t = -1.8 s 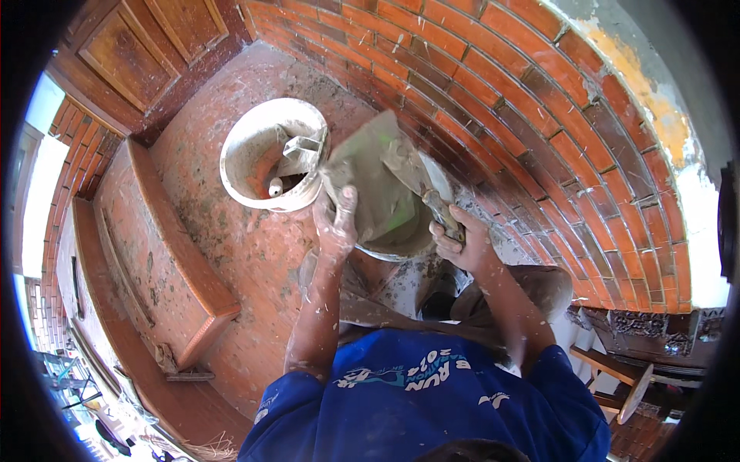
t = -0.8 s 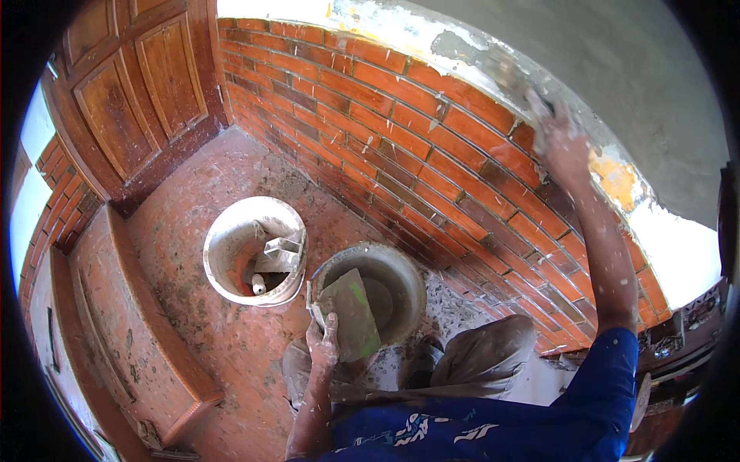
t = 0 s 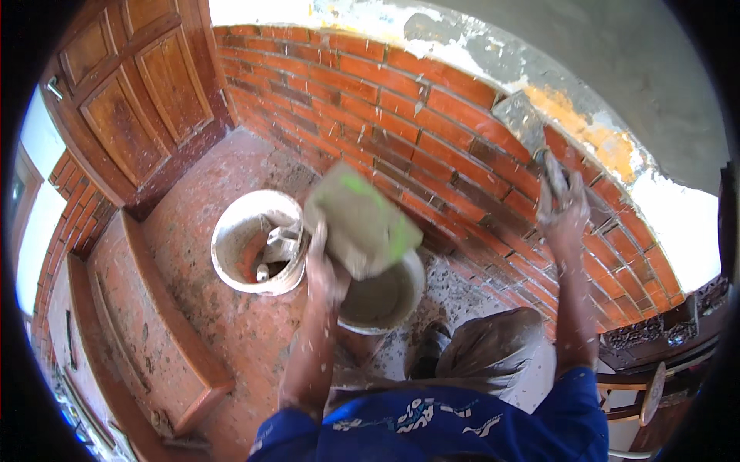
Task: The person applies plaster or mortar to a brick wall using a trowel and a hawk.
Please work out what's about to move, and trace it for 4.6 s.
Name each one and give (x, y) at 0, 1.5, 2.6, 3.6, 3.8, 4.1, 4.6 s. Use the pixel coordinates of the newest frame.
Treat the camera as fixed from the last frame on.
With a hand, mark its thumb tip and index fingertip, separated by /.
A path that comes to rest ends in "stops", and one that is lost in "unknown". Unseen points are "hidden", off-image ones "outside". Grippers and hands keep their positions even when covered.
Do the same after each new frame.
green plastic plastering float: (361, 222) (416, 36) (433, 73) (375, 93) (327, 176) (330, 203) (354, 248)
metal putty knife: (534, 141) (459, 208) (466, 211) (468, 220) (451, 223) (421, 232) (422, 51)
left hand: (323, 224)/(335, 208) (389, 19)/(392, 21) (402, 98)/(420, 86) (376, 144)/(379, 108) (325, 205)/(311, 173) (322, 238)/(311, 205) (351, 279)/(337, 249)
right hand: (548, 182)/(549, 154) (471, 243)/(476, 220) (481, 243)/(484, 220) (480, 250)/(485, 226) (469, 254)/(471, 230) (446, 260)/(443, 238) (439, 72)/(430, 73)

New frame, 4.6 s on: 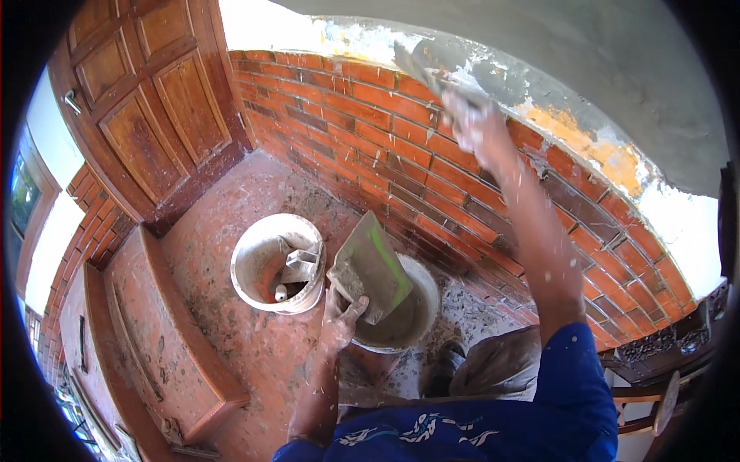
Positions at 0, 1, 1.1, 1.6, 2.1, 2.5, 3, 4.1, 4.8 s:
green plastic plastering float: (370, 268) (378, 121) (379, 76) (403, 49) (414, 81) (411, 159) (377, 242) (366, 240) (370, 267)
metal putty knife: (430, 76) (537, 157) (530, 175) (517, 193) (523, 190) (477, 173) (438, 217) (507, 90) (594, 146)
left hand: (367, 298)/(353, 269) (382, 143)/(361, 117) (384, 84)/(369, 69) (378, 32)/(387, 34) (390, 67)/(391, 62) (385, 178)/(376, 150) (332, 234)/(351, 218) (358, 256)/(343, 230) (350, 278)/(333, 253)
right hand: (448, 97)/(439, 98) (559, 180)/(550, 173) (550, 203)/(541, 194) (535, 225)/(530, 211) (541, 225)/(535, 208) (496, 210)/(498, 185) (481, 214)/(463, 225) (513, 95)/(512, 89) (609, 159)/(605, 151)

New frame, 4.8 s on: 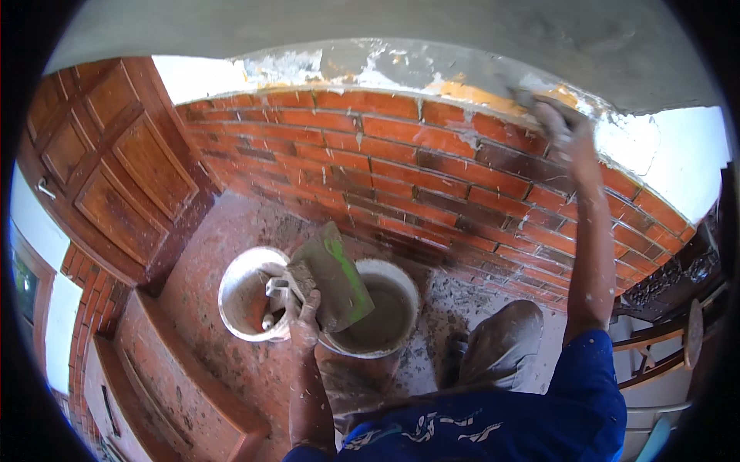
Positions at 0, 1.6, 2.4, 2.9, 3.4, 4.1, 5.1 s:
green plastic plastering float: (332, 277) (323, 351) (317, 341) (321, 349) (323, 355) (322, 360) (328, 309)
metal putty knife: (523, 97) (373, 306) (379, 318) (383, 324) (374, 314) (364, 319) (385, 271)
left hand: (314, 292)/(297, 272) (296, 357)/(305, 345) (286, 350)/(293, 336) (292, 358)/(301, 345) (294, 362)/(304, 351) (295, 365)/(304, 353) (295, 319)/(291, 302)
right hand: (541, 106)/(538, 98) (383, 286)/(383, 292) (393, 290)/(392, 286) (381, 325)/(385, 317) (377, 313)/(382, 308) (360, 306)/(368, 302) (417, 271)/(406, 256)

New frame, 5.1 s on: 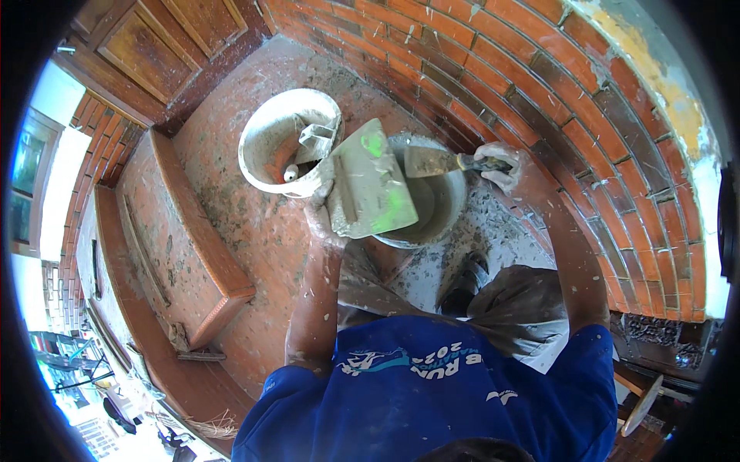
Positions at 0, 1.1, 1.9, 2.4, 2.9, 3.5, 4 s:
green plastic plastering float: (370, 182) (417, 165) (412, 178) (399, 187) (413, 188) (413, 182) (412, 178)
metal putty knife: (451, 163) (649, 56) (661, 81) (647, 66) (674, 98) (648, 69) (659, 82)
left hand: (329, 183)/(329, 162) (397, 181)/(377, 149) (393, 191)/(379, 161) (382, 199)/(373, 172) (393, 199)/(382, 171) (393, 194)/(389, 171) (390, 184)/(382, 158)
right hand: (485, 178)/(480, 157) (659, 77)/(657, 70) (667, 99)/(669, 93) (653, 79)/(654, 70) (680, 122)/(683, 113) (657, 93)/(659, 84) (675, 113)/(677, 102)

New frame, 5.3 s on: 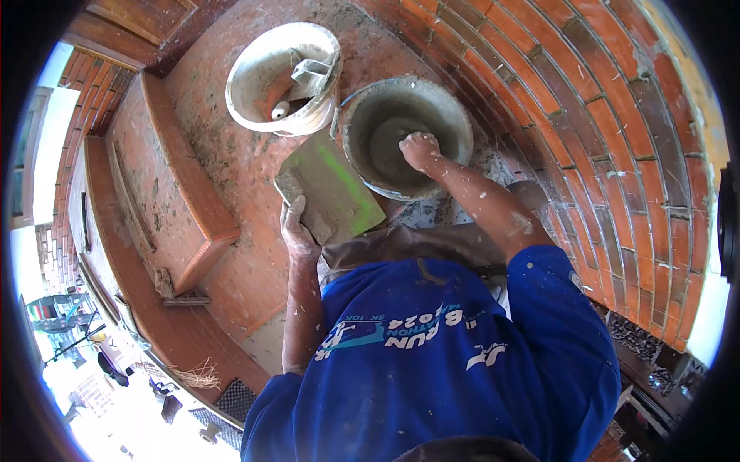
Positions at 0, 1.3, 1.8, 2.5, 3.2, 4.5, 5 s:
green plastic plastering float: (327, 191) (354, 180) (395, 159) (502, 79) outside hidden hidden
metal putty knife: hidden (448, 126) hidden hidden (652, 150) (533, 146) (525, 151)
left hand: (300, 199)/(302, 179) (319, 185)/(327, 165) (359, 160)/(368, 134) (462, 71)/(465, 45) outside unknown
right hand: (407, 147)/(409, 148) (469, 153)/(478, 134) unknown

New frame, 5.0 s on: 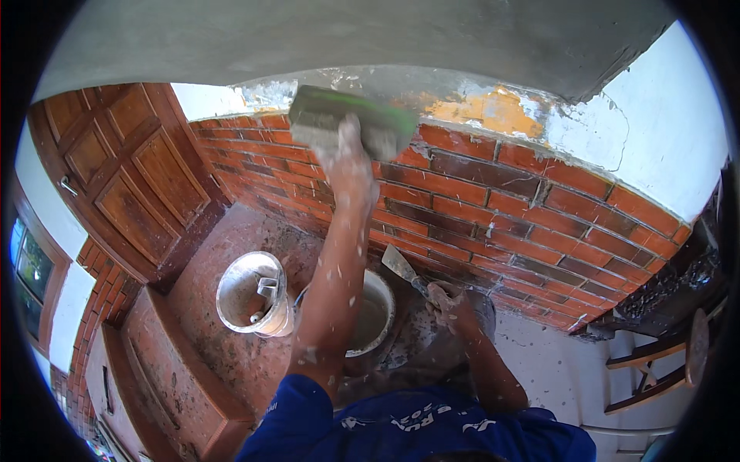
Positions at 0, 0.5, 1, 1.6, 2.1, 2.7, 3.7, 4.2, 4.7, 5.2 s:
green plastic plastering float: (353, 122) (412, 109) (415, 130) (415, 110) (455, 120) (512, 127) (525, 126) (511, 126) (488, 125) (463, 115)
metal putty knife: (410, 275) (392, 289) (391, 289) (393, 296) (391, 296) (391, 293) stops
left hand: (357, 121)/(348, 112) (397, 139)/(412, 118) (399, 154)/(419, 122) (403, 138)/(425, 102) (438, 157)/(465, 123) (494, 155)/(525, 120) (521, 150)/(536, 121) (501, 146)/(522, 120) (479, 148)/(499, 122) (453, 144)/(476, 109)
right hand: (431, 285)/(426, 289) (408, 297)/(405, 302) (403, 295)/(402, 299) (404, 299)/(402, 303) (396, 296)/(393, 301) stops

